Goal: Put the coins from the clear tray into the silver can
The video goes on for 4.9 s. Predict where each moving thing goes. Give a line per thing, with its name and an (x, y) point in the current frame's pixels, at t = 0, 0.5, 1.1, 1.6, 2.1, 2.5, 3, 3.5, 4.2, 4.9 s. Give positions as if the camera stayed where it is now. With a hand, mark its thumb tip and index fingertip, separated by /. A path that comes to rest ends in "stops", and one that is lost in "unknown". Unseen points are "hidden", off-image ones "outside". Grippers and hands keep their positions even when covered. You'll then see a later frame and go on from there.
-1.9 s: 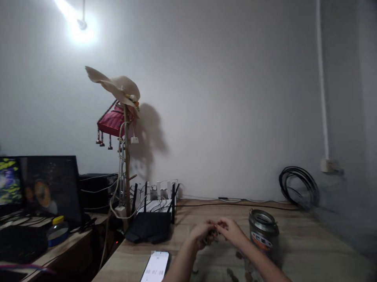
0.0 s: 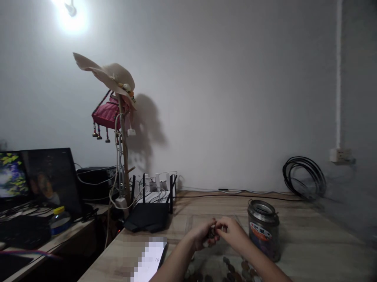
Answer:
left hand: (215, 219)/(219, 231) (215, 217)/(224, 231) (217, 222)/(224, 232) (211, 219)/(212, 223) (209, 221)/(212, 221) (210, 230)/(211, 221) (214, 230)/(218, 226) (220, 232)/(221, 231) (216, 224)/(222, 231) (216, 225)/(219, 232)
right hand: (216, 230)/(214, 232) (230, 212)/(226, 213) (259, 201)/(258, 201) (211, 244)/(207, 238) (234, 210)/(229, 206) (262, 205)/(261, 205) (217, 229)/(214, 225) (217, 237)/(213, 231) (230, 214)/(228, 216) (260, 201)/(261, 200)

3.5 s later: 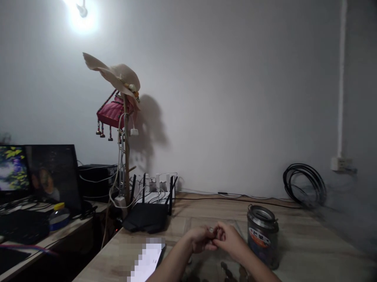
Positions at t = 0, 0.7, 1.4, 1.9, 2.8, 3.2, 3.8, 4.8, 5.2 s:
left hand: (219, 237)/(220, 236) (216, 228)/(221, 235) (216, 229)/(219, 237) (219, 231)/(221, 241) (216, 237)/(221, 237) (218, 235)/(220, 233) (219, 236)/(225, 238) (216, 228)/(220, 235) (217, 229)/(222, 236)
right hand: (216, 241)/(212, 235) (230, 219)/(228, 221) (261, 207)/(261, 207) (216, 231)/(211, 231) (259, 207)/(254, 204) (216, 235)/(213, 233) (220, 237)/(216, 237) (260, 210)/(258, 208) (241, 210)/(235, 207)

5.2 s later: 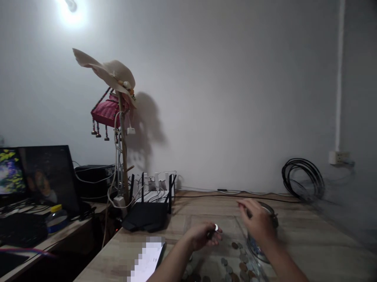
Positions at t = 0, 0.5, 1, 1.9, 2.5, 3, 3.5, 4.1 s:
silver coin: (216, 227) (221, 224) (260, 205) (260, 207) hidden hidden hidden hidden
left hand: (217, 226)/(222, 232) (218, 227)/(224, 236) (217, 227)/(223, 233) (212, 220)/(220, 228) (209, 213)/(219, 224) (203, 206)/(219, 216) (205, 208)/(218, 217) (209, 212)/(217, 219)
right hand: (240, 206)/(235, 203) (224, 224)/(219, 223) (262, 204)/(260, 203) (260, 208)/(261, 208) (251, 198)/(250, 197) (224, 222)/(222, 221) unknown

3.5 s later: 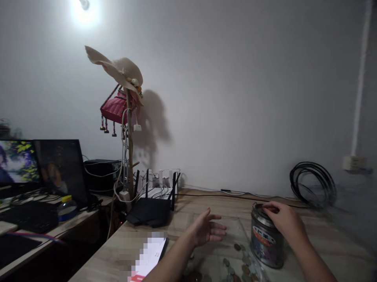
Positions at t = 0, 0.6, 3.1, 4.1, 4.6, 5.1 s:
handful of coins: hidden hidden outside (197, 280) (209, 246) (211, 226)
left hand: (209, 208)/(221, 218) (212, 213)/(221, 220) (205, 258)/(212, 262) (196, 263)/(196, 257) (208, 235)/(213, 236) (220, 221)/(222, 218)

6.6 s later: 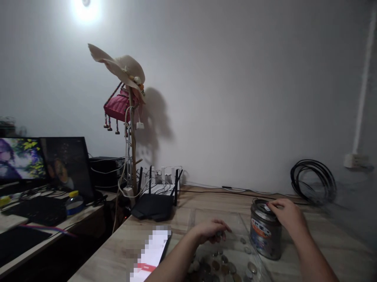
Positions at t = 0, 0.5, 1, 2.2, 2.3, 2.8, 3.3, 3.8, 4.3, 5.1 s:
left hand: (227, 229)/(232, 232) (224, 230)/(229, 226) (226, 221)/(231, 225) (226, 225)/(232, 232) (225, 223)/(231, 229) (216, 206)/(227, 226) (222, 217)/(228, 233) (223, 223)/(228, 228) (217, 209)/(229, 228) (217, 210)/(229, 223)
right hand: (268, 203)/(269, 206) (234, 213)/(230, 213) (229, 220)/(224, 216) (263, 202)/(263, 201) (263, 201)/(262, 197) (216, 233)/(215, 229) (232, 214)/(228, 214) (267, 204)/(266, 205) (219, 231)/(218, 233) (264, 203)/(263, 198)

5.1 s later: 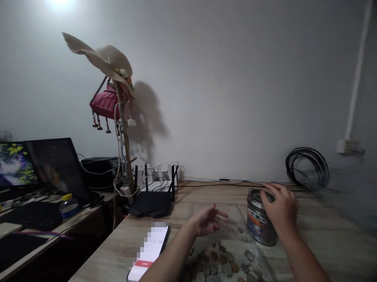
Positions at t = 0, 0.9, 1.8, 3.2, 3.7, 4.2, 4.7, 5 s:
handful of coins: hidden hidden hidden hidden (196, 260) (189, 257) stops
left hand: (214, 203)/(226, 215) (211, 202)/(219, 209) unknown
right hand: (259, 193)/(258, 188) (266, 193)/(265, 193) (222, 243)/(221, 229) outside (217, 277)/(215, 252) outside/(202, 270) outside outside

